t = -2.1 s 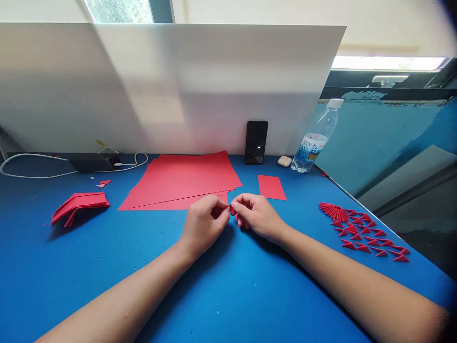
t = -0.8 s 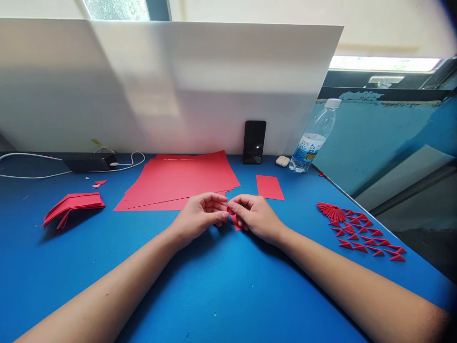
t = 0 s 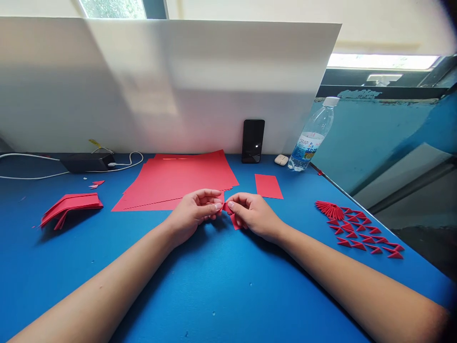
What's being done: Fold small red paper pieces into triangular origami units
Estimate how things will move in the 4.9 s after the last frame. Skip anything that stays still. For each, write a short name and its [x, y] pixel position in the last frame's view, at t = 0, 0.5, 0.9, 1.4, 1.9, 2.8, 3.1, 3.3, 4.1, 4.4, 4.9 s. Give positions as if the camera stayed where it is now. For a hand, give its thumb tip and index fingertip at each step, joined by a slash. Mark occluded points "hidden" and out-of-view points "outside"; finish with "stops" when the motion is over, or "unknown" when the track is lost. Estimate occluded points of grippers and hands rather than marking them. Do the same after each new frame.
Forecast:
left hand: [223, 207]/[222, 195] [225, 203]/[227, 200] [224, 203]/[221, 211] [227, 205]/[222, 208] [231, 209]/[225, 209] [232, 216]/[227, 210] [229, 218]/[227, 208] [228, 217]/[226, 208] [226, 215]/[225, 208] stops
right hand: [228, 204]/[228, 211] [227, 207]/[226, 215] [227, 205]/[229, 215] [227, 205]/[226, 212] [228, 207]/[228, 214] [227, 214]/[226, 217] [226, 211]/[227, 217] [227, 209]/[227, 216] [226, 208]/[226, 217] [226, 209]/[226, 217] [228, 203]/[228, 212]

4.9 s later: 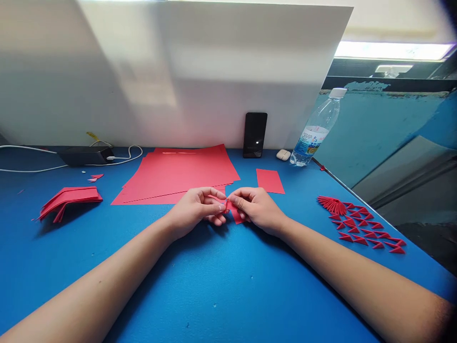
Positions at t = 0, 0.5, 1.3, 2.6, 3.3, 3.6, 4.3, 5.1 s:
left hand: [228, 207]/[225, 200] [227, 211]/[228, 200] [225, 197]/[222, 206] [223, 194]/[226, 197] [227, 202]/[225, 192] stops

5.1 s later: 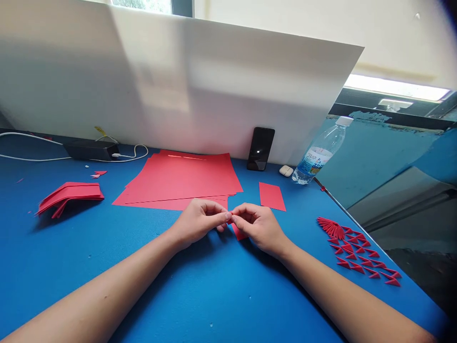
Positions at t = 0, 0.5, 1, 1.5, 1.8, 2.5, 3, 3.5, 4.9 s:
small folded red paper piece: [231, 216] [230, 211] [232, 212] [231, 214] [233, 213] [235, 213] [231, 207] [232, 209] [231, 216]
left hand: [233, 216]/[233, 221] [232, 209]/[228, 214] [230, 211]/[227, 216] [231, 213]/[226, 217] [234, 214]/[230, 220] [234, 215]/[232, 217] [233, 212]/[232, 206] [233, 213]/[231, 208] [233, 217]/[233, 216]
right hand: [232, 217]/[231, 220] [233, 213]/[234, 217] [230, 220]/[232, 218] [232, 216]/[235, 221] [232, 216]/[237, 221] [229, 222]/[233, 212] [235, 211]/[236, 211] [235, 210]/[240, 214] [234, 216]/[233, 221]

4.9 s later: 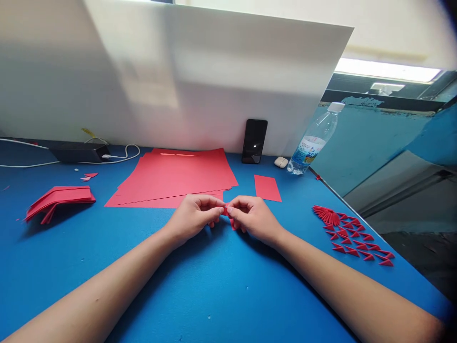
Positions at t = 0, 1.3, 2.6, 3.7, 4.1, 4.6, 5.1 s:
left hand: [227, 210]/[228, 210] [228, 214]/[227, 210] [230, 213]/[225, 224] [225, 209]/[223, 216] stops

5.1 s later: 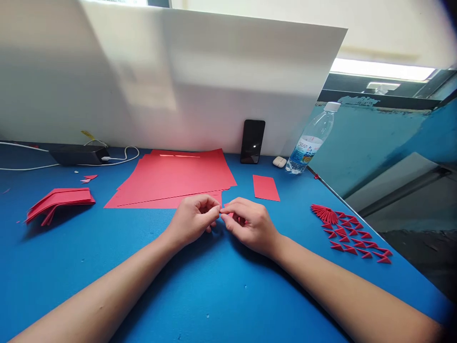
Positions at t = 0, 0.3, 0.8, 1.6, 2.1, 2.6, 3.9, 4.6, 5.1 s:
left hand: [222, 210]/[220, 214] [225, 208]/[223, 212] [223, 205]/[224, 208] [224, 208]/[224, 205] [223, 207]/[225, 209] [222, 202]/[220, 207] [228, 217]/[223, 212] stops
right hand: [224, 216]/[221, 216] [224, 211]/[223, 209] [227, 202]/[223, 212] [222, 209]/[222, 212] [222, 207]/[223, 205] [225, 206]/[223, 212] [225, 212]/[223, 217] [223, 210]/[224, 219] [224, 209]/[227, 217]

